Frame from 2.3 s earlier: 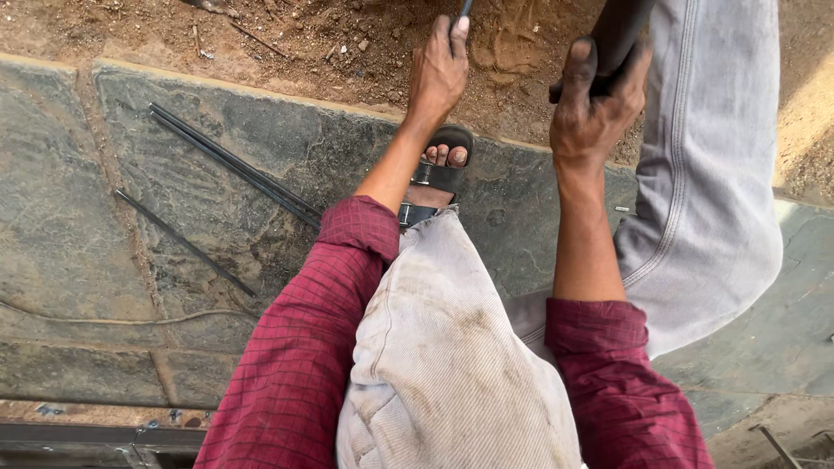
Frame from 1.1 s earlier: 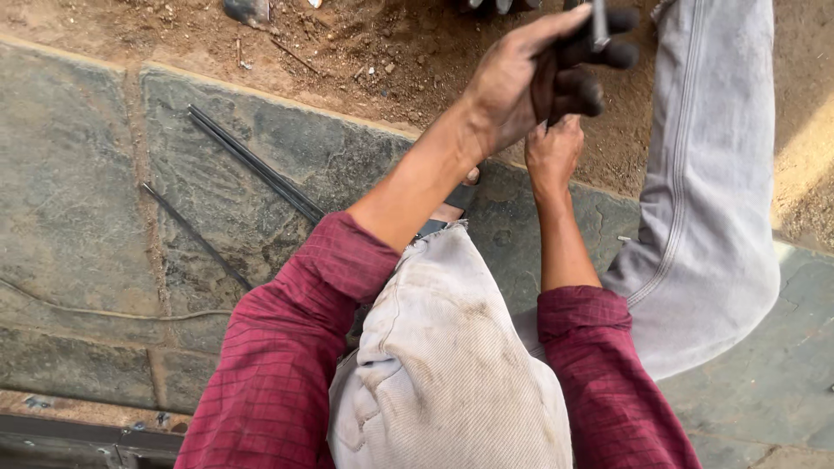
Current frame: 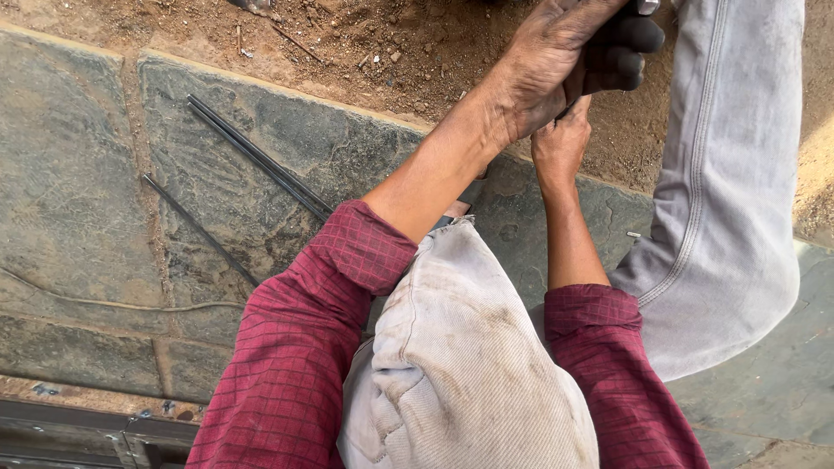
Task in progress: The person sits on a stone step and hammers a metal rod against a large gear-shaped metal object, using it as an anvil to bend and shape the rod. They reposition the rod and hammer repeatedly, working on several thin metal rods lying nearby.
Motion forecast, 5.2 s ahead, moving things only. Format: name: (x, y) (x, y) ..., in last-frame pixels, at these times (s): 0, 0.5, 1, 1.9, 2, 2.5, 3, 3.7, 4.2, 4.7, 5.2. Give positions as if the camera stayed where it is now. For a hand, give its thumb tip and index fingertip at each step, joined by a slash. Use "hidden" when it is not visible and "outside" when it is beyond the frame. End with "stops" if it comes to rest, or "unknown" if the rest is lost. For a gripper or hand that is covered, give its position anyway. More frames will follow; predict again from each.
ball-peen hammer with dark handle: hidden hidden (576, 48) (617, 50) (600, 43) outside (592, 3) outside (605, 1) (622, 61) (592, 56)
thin metal rod: (648, 5) (644, 9) (528, 42) (481, 55) (482, 50) (471, 41) outside outside outside outside (484, 49)
left hand: outside/(645, 4) outside/(643, 7) (505, 61)/(513, 81) (457, 94)/(454, 106) (451, 97)/(448, 111) (413, 119)/(407, 101) outside outside outside/(580, 16) (499, 21)/(498, 24) (481, 47)/(481, 48)
right hand: (537, 93)/(575, 77) (541, 97)/(571, 83) (548, 91)/(549, 109) (589, 62)/(594, 67) (576, 57)/(586, 72) (563, 62)/(572, 92) (561, 62)/(571, 92) (569, 59)/(579, 81) (570, 66)/(573, 89) (599, 59)/(604, 42) (576, 46)/(591, 43)

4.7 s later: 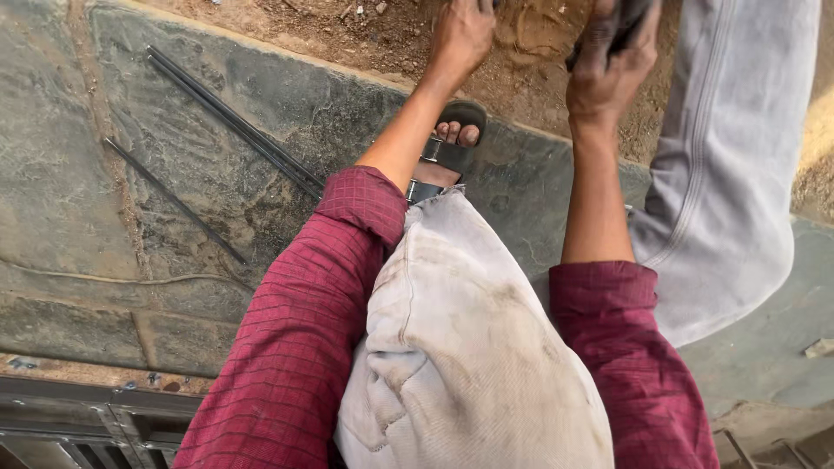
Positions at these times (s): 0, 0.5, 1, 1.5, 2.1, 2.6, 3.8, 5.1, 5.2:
ball-peen hammer with dark handle: (628, 18) (596, 12) (574, 59) hidden hidden hidden outside (580, 59) (577, 60)
thin metal rod: outside (479, 1) hidden hidden hidden hidden hidden outside outside
left hand: outside outside/(476, 1) outside outside outside outside outside outside outside
right hand: (604, 15)/outside (580, 0)/outside (560, 51)/(571, 40) (543, 50)/(577, 34) (541, 51)/(560, 45) (540, 48)/(558, 40) (614, 21)/(603, 23) (569, 49)/(572, 55) (559, 43)/(563, 56)

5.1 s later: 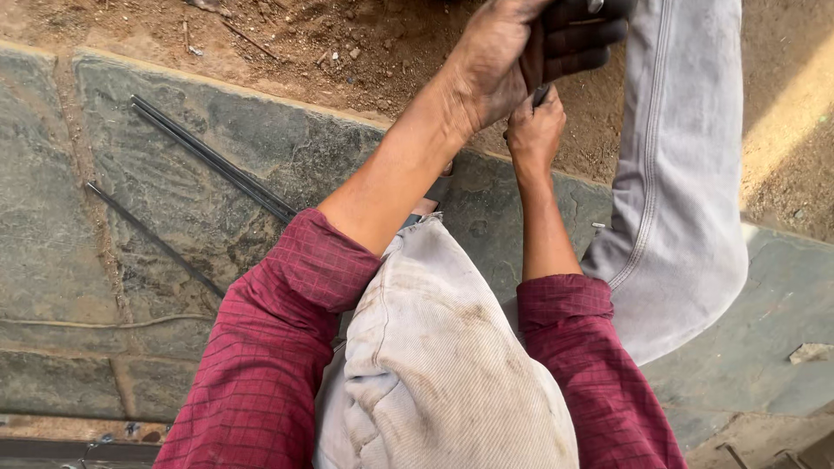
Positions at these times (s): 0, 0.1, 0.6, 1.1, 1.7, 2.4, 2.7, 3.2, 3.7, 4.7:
ball-peen hammer with dark handle: (541, 95) (538, 96) (538, 97) (577, 40) (552, 45) (541, 101) (541, 102) (557, 40) (555, 37) (545, 100)
thin metal rod: (594, 5) (594, 5) (591, 3) (446, 29) (457, 33) (451, 29) (448, 27) (444, 24) (445, 33) hidden
left hand: outside outside outside (435, 46)/(433, 58) (446, 55)/(447, 66) outside outside (439, 23)/(435, 30) (432, 54)/(431, 59) outside/(602, 0)
right hand: (529, 87)/(534, 91) (520, 82)/(526, 93) (518, 75)/(522, 89) (563, 79)/(540, 90) (535, 74)/(529, 107) (516, 85)/(521, 98) (520, 84)/(518, 102) (544, 81)/(530, 98) (535, 70)/(534, 93) (526, 79)/(527, 84)

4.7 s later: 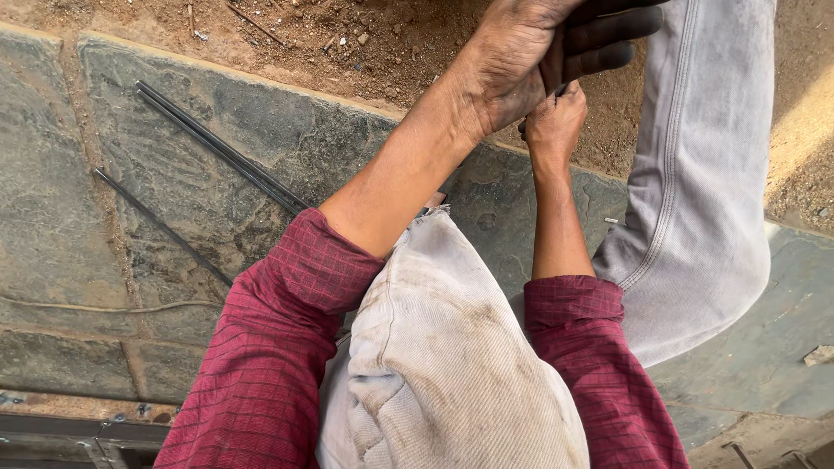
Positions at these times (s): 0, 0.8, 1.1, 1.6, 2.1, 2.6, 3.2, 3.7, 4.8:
ball-peen hammer with dark handle: (562, 89) (575, 32) (633, 39) (610, 30) (560, 31) hidden hidden (563, 42) outside
thin metal rod: hidden (502, 3) (494, 9) (482, 19) (498, 35) hidden hidden (487, 34) outside
left hand: outside (498, 4)/(509, 31) outside/(504, 3) (473, 36)/(469, 34) (479, 59)/(498, 82) outside outside/(636, 1) (471, 62)/(472, 80) (392, 104)/(383, 99)
right hand: (543, 66)/(543, 72) (564, 72)/(541, 93) (592, 80)/(580, 78) (581, 62)/(576, 61) (537, 67)/(536, 94) (501, 88)/(522, 68) (500, 94)/(524, 83) (547, 74)/(528, 95) (541, 45)/(545, 78)

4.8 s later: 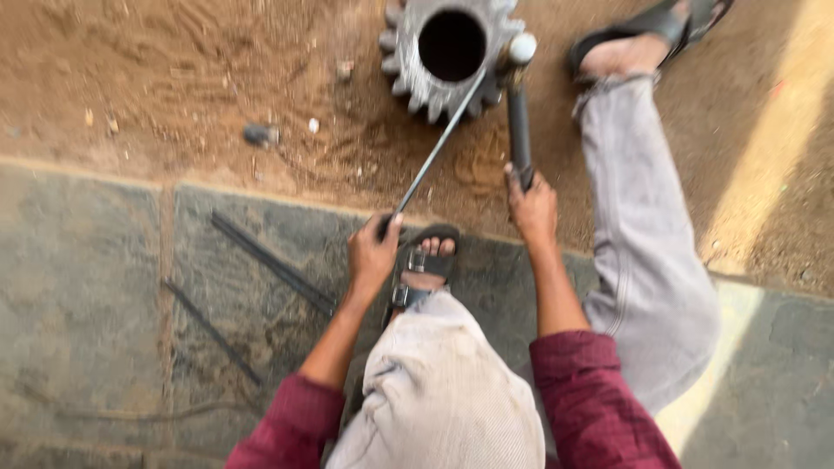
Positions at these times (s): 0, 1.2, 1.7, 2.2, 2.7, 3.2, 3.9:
ball-peen hammer with dark handle: (519, 117) (516, 116) (518, 196) (518, 200) (519, 202) (523, 172) (571, 183)
thin metal rod: (439, 143) (491, 95) hidden hidden hidden hidden hidden
left hand: (399, 216)/(392, 214) (482, 128)/(503, 133) unknown
right hand: (508, 166)/(518, 188) (500, 173)/(517, 164) (500, 182)/(500, 193) (500, 192)/(500, 199) (500, 189)/(500, 196) (517, 187)/(510, 203) (559, 175)/(553, 172)

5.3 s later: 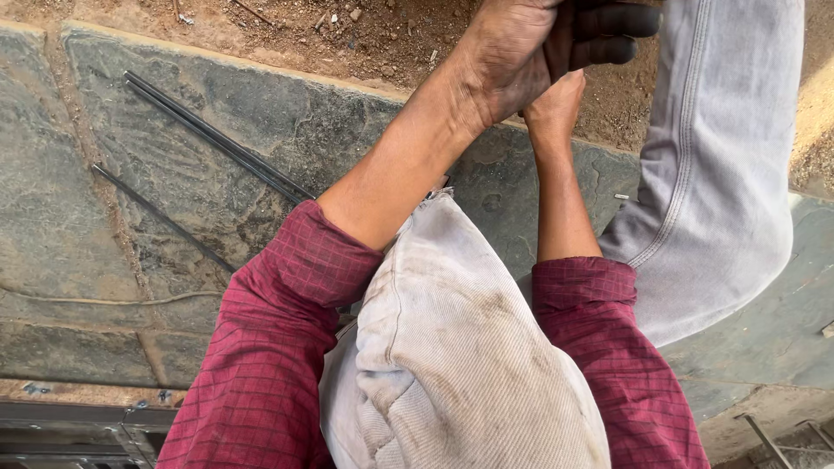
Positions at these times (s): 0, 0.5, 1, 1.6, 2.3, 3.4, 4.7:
ball-peen hammer with dark handle: hidden hidden hidden (565, 13) (575, 0) outside outside
thin metal rod: hidden hidden hidden (479, 2) (449, 2) (181, 237) (181, 237)
thin metal rod: (220, 135) (220, 135) (220, 135) (220, 135) (220, 135) (219, 136) outside
left hand: outside outside outside (476, 6)/(477, 42) (434, 34)/(427, 45) (289, 133)/(270, 143) outside
right hand: (516, 57)/(546, 44) (516, 61)/(541, 48) (520, 58)/(535, 47) (549, 35)/(536, 60) (546, 27)/(562, 43) outside/(579, 29) (538, 25)/(555, 53)

